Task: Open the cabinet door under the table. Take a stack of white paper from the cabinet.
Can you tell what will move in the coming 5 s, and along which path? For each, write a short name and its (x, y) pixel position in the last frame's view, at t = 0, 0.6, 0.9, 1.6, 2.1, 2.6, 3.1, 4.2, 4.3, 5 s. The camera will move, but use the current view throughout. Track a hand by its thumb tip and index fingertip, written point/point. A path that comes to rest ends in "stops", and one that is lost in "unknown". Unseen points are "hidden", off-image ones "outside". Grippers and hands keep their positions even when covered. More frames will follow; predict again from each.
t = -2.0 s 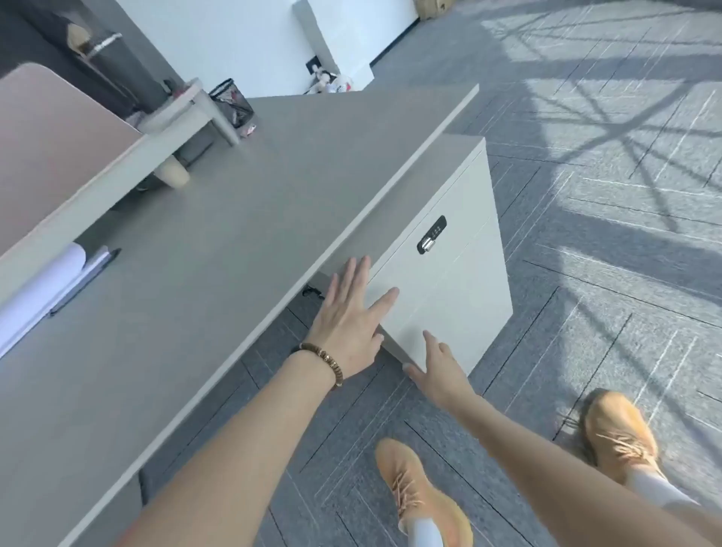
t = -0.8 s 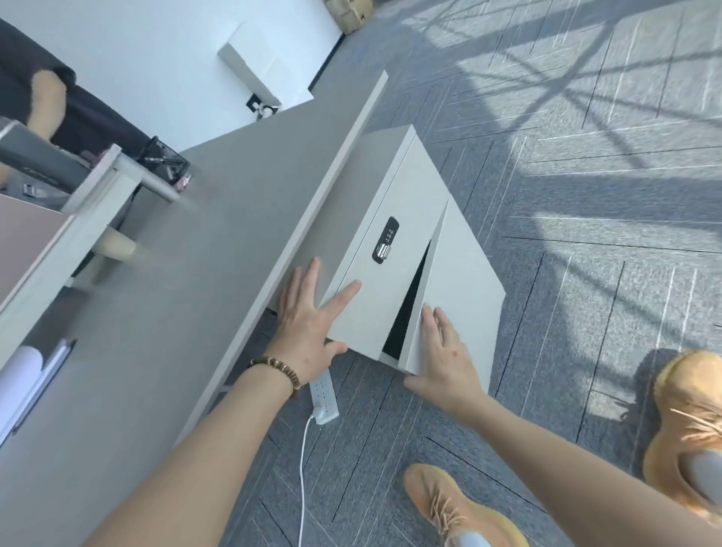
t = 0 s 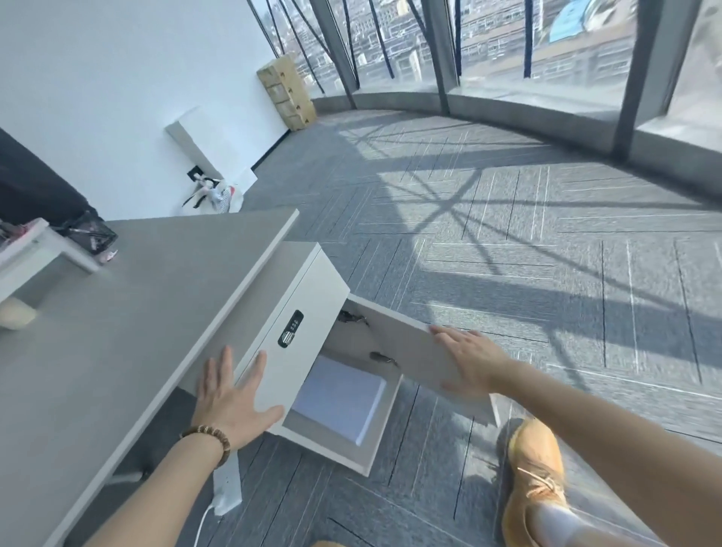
grey cabinet door: (420, 354) (426, 344) (429, 338) (450, 321) stops
stack of white paper: (337, 397) (337, 397) (337, 397) (337, 397) (337, 397) (337, 397) (342, 387) (374, 407) (376, 410) (356, 475)
left hand: (284, 404)/(260, 346) (280, 402)/(260, 346) (279, 399)/(260, 347) (348, 399)/(335, 383) (356, 422)/(338, 419) (362, 424)/(338, 428) (367, 418)/(341, 434) (384, 437)/(377, 443) (389, 443)/(380, 445) (359, 522)/(342, 512)
right hand: (437, 383)/(432, 333) (427, 348)/(434, 301) (431, 344)/(438, 298) (384, 367)/(386, 349) (374, 390)/(374, 378) (373, 390)/(376, 378) (372, 394)/(382, 372) (397, 400)/(406, 397) (400, 402)/(408, 398) (412, 443)/(434, 428)

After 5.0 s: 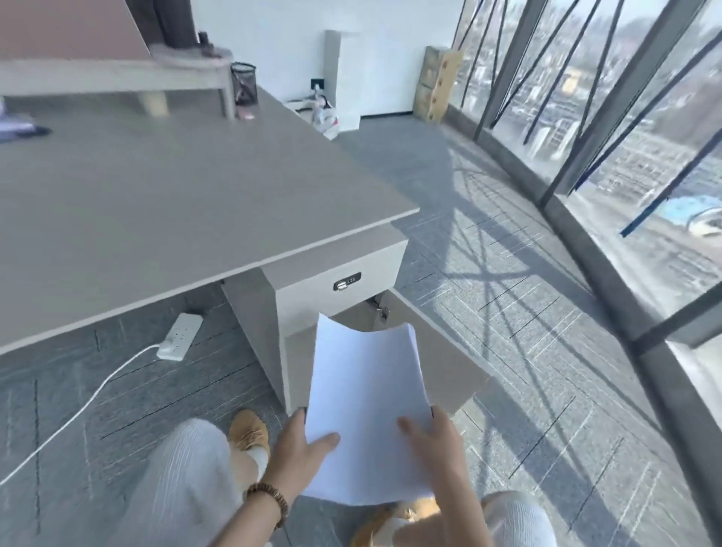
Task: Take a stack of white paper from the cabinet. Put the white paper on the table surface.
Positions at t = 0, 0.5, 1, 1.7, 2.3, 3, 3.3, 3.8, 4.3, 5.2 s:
stack of white paper: (368, 408) (41, 542) outside outside outside outside outside outside (33, 113) (243, 128)
left hand: (338, 436)/(328, 423) outside outside outside outside outside outside outside (48, 170)/(38, 166) (242, 146)/(225, 152)
right hand: (400, 418)/(414, 421) (311, 431)/(339, 422) outside outside outside outside outside (3, 179)/(15, 159) (103, 151)/(125, 142) (284, 148)/(285, 137)

